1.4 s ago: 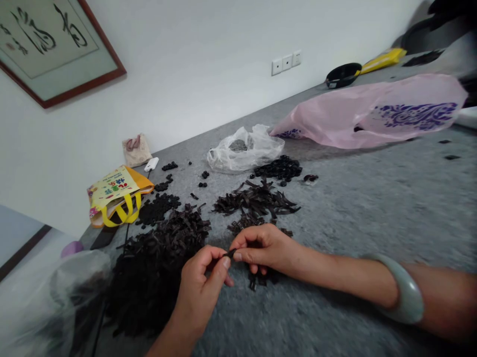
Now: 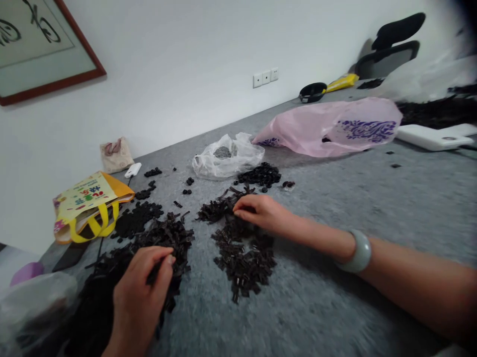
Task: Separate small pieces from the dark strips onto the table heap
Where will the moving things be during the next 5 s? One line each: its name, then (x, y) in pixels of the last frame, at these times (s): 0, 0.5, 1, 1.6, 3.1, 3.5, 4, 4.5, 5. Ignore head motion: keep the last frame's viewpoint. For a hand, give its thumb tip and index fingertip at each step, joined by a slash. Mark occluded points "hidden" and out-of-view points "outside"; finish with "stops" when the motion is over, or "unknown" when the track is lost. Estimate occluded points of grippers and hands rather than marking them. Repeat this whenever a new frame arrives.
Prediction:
dark strip: hidden hidden (231, 221) (221, 246) (212, 261) (212, 260) (212, 262) (217, 269) (218, 276)
small dark piece: hidden hidden (218, 259) (203, 263) (208, 262) hidden hidden hidden hidden
left hand: (169, 259)/(172, 254) (154, 247)/(153, 236) (209, 267)/(219, 254) (202, 264)/(202, 270) (215, 263)/(205, 268) (210, 259)/(208, 268) (212, 257)/(212, 259) (213, 265)/(213, 272) (215, 275)/(217, 278)
right hand: (238, 214)/(234, 217) (243, 218)/(233, 220) (238, 222)/(232, 226) (224, 248)/(216, 250) (218, 259)/(218, 261) (216, 259)/(215, 264) (215, 260)/(214, 266) (215, 274)/(215, 276) (216, 281)/(217, 279)

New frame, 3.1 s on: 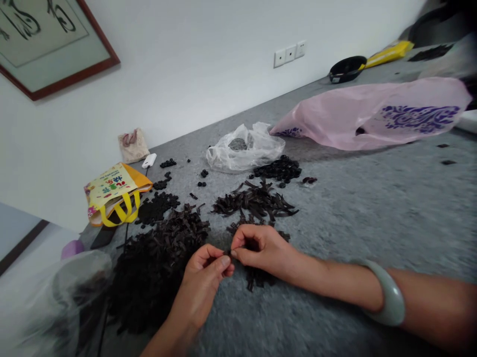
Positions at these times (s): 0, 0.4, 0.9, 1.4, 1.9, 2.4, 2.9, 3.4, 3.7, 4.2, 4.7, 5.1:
dark strip: (230, 254) (230, 253) (230, 255) (235, 261) (236, 268) (239, 270) (247, 249) (250, 247) (248, 247) (247, 248) (247, 255) (246, 254)
left hand: (234, 257)/(224, 260) (230, 252)/(226, 260) (230, 251)/(229, 251) (232, 258)/(230, 264) (234, 268)/(235, 269) (233, 274)/(234, 281) (246, 253)/(242, 243) (247, 253)/(244, 244) (245, 248)/(242, 245) (245, 246)/(242, 251) (249, 252)/(238, 257) (245, 248)/(238, 253)
right hand: (236, 253)/(236, 255) (234, 253)/(233, 256) (233, 254)/(232, 258) (234, 266)/(233, 268) (235, 273)/(235, 271) (244, 271)/(239, 275) (249, 250)/(250, 251) (250, 243)/(250, 249) (250, 246)/(246, 246) (250, 248)/(246, 251) (247, 253)/(243, 254) (247, 252)/(243, 254)

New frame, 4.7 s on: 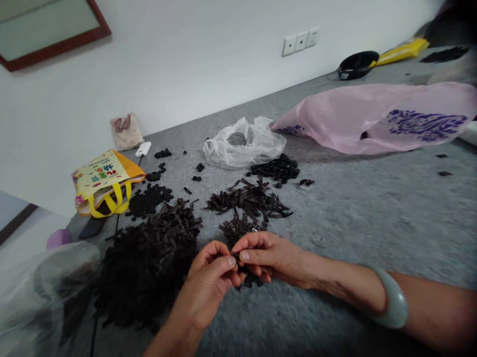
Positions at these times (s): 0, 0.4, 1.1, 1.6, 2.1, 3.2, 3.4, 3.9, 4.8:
left hand: (240, 257)/(228, 259) (236, 252)/(228, 255) (233, 253)/(227, 251) (237, 257)/(230, 256) (241, 260)/(241, 259) (235, 254)/(232, 258) (235, 256)/(233, 262) (236, 259)/(224, 268) (228, 259)/(220, 268)
right hand: (238, 256)/(233, 256) (238, 256)/(233, 256) (245, 256)/(235, 245) (248, 263)/(234, 256) (248, 268)/(252, 268) (244, 258)/(235, 251) (243, 262)/(235, 254) (244, 261)/(237, 257) (241, 258)/(238, 253)

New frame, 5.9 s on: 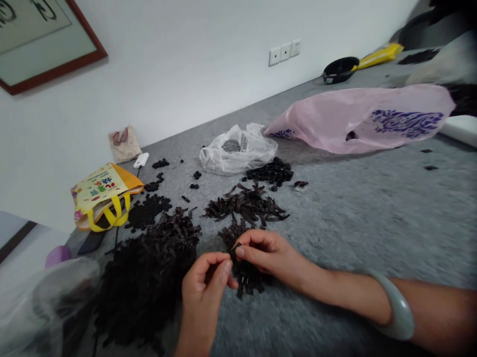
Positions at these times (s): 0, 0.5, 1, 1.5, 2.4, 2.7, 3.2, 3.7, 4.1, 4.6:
dark strip: (233, 252) (232, 257) (231, 259) (233, 261) (236, 262) (238, 265) (171, 239) hidden hidden hidden
dark strip: hidden hidden hidden hidden hidden hidden hidden hidden (257, 208) (250, 215)
left hand: (226, 261)/(227, 262) (230, 262)/(229, 261) (229, 261)/(228, 262) (236, 267)/(233, 262) (235, 271)/(240, 259) (229, 271)/(237, 268) (168, 240)/(170, 234) (185, 244)/(186, 234) (222, 258)/(229, 255) (229, 261)/(236, 260)
right hand: (234, 250)/(238, 255) (232, 259)/(239, 260) (233, 262)/(234, 262) (233, 263)/(242, 264) (233, 263)/(245, 264) (237, 268)/(248, 274) (255, 213)/(249, 213) unknown

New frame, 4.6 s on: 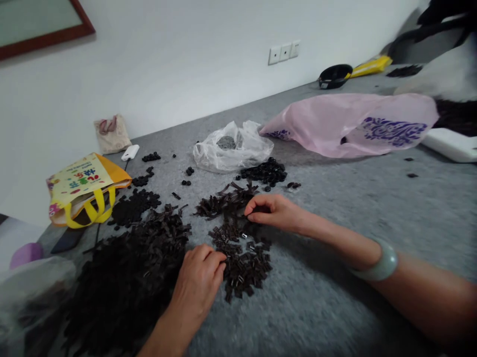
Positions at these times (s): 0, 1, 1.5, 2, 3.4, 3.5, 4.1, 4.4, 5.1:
dark strip: (243, 214) (237, 237) (227, 255) (226, 255) (224, 255) (224, 256) (227, 258) (228, 260) (227, 263)
left hand: (219, 262)/(226, 261) (215, 256)/(215, 258) (223, 260)/(225, 259) (215, 259)/(215, 244) (217, 255)/(215, 251) (218, 256)/(216, 252) (223, 262)/(221, 257) (221, 264)/(224, 259) (225, 265)/(226, 261)
right hand: (249, 217)/(247, 217) (238, 238)/(237, 233) (229, 258)/(224, 252) (228, 257)/(231, 256) (225, 258)/(229, 253) (226, 259)/(229, 253) (230, 260)/(233, 258) (233, 261)/(233, 259) (227, 265)/(230, 262)

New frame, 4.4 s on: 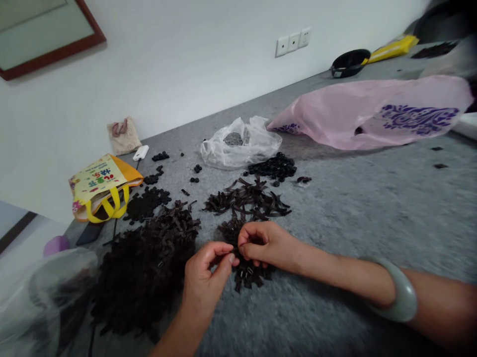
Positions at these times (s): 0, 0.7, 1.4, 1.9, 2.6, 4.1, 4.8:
dark strip: (237, 252) (236, 255) (237, 255) (230, 253) (233, 257) (231, 264) (237, 258)
left hand: (230, 256)/(233, 251) (234, 257)/(235, 253) (234, 256)/(232, 265) (230, 257)/(228, 246) (230, 255)/(224, 259) (231, 268)/(225, 259) (234, 256)/(230, 255)
right hand: (242, 253)/(242, 251) (236, 256)/(239, 254) (239, 261)/(235, 257) (234, 257)/(234, 251) (233, 258)/(231, 254) (230, 265)/(229, 264) (239, 267)/(233, 261)

